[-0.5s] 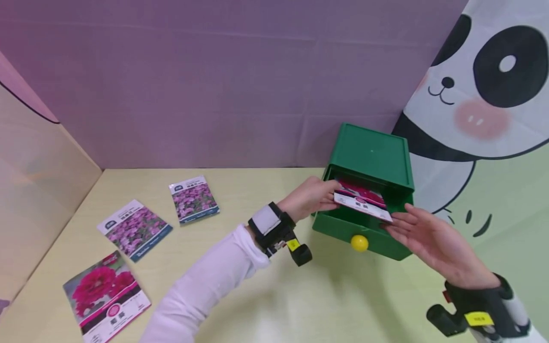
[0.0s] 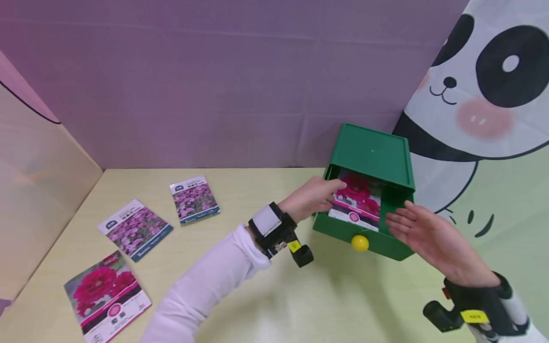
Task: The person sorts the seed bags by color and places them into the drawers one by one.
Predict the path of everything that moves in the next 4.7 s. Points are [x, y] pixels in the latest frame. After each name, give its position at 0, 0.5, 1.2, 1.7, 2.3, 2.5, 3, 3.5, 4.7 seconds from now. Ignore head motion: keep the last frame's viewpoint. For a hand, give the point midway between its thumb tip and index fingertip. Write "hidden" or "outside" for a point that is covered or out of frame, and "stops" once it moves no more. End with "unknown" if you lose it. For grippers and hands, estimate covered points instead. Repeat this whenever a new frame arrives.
left hand: [344, 191] [340, 185] [322, 167] [300, 162] [260, 172] [247, 175] [226, 187] [200, 201] [147, 242]
right hand: [405, 205] [404, 205] [376, 187] [348, 186] [321, 187] [312, 191] [289, 206] [269, 218] [229, 242]

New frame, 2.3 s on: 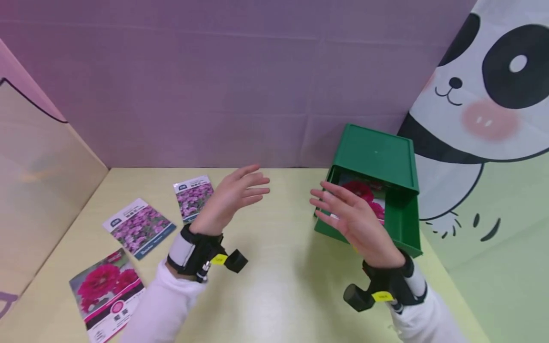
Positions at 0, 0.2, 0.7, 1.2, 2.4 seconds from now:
left hand: [262, 171] [249, 174] [228, 186] [202, 200] [150, 240]
right hand: [323, 187] [314, 191] [291, 205] [271, 217] [231, 242]

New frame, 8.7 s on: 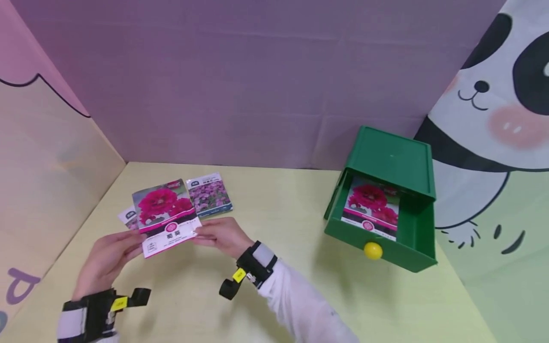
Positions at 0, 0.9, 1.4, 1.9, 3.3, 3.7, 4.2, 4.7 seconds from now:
red flower seed packet: [166, 217] [204, 196] [220, 187] [237, 183] [277, 177] [288, 179] [300, 183] [314, 185]
left hand: [144, 230] [181, 207] [197, 198] [214, 196] [252, 186] [263, 188] [275, 191] [289, 194]
right hand: [196, 228] [229, 211] [245, 204] [261, 199] [299, 199] [309, 202] [321, 208] [336, 211]

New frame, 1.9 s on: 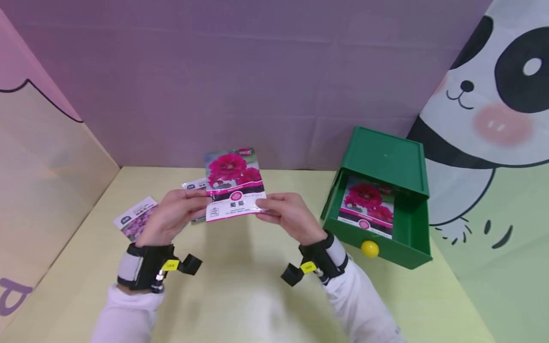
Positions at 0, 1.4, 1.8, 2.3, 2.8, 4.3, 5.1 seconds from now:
red flower seed packet: [235, 185] [275, 178] [286, 180] [297, 183] [311, 186] [343, 196] [363, 205]
left hand: [212, 198] [250, 188] [260, 189] [272, 192] [287, 195] [318, 200] [337, 207]
right hand: [259, 200] [296, 200] [307, 202] [319, 209] [334, 211] [366, 219] [387, 230]

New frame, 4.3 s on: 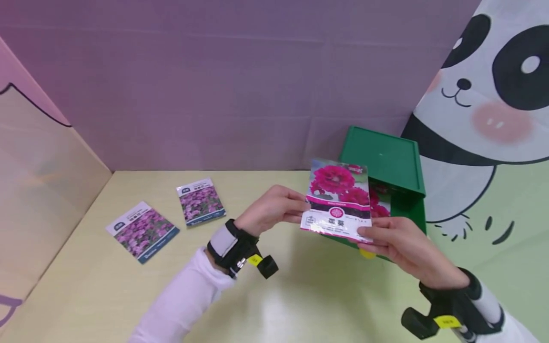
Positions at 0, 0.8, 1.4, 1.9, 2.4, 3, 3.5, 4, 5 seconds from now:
red flower seed packet: [338, 200] [359, 210] [368, 218] [369, 219] [370, 221] [372, 217] [372, 211] [370, 209] [365, 211]
left hand: [313, 205] [332, 211] [341, 217] [343, 219] [344, 218] [345, 213] [344, 205] [350, 201] [357, 200]
right hand: [361, 224] [383, 235] [390, 243] [398, 242] [398, 239] [406, 233] [415, 228] [411, 221] [412, 217]

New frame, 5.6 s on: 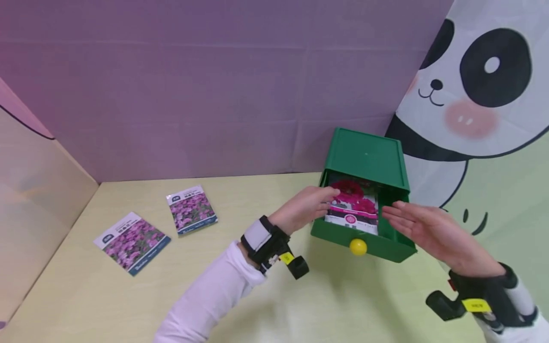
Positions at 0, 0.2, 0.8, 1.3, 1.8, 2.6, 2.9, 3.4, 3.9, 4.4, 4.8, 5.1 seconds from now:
left hand: [339, 192] [339, 189] [340, 191] [340, 196] [346, 213] [348, 239] [347, 246] [353, 250] [357, 248] [357, 239] [356, 234] [358, 230]
right hand: [396, 204] [399, 197] [424, 184] [430, 180] [427, 179] [412, 186] [410, 187] [407, 186] [405, 188] stops

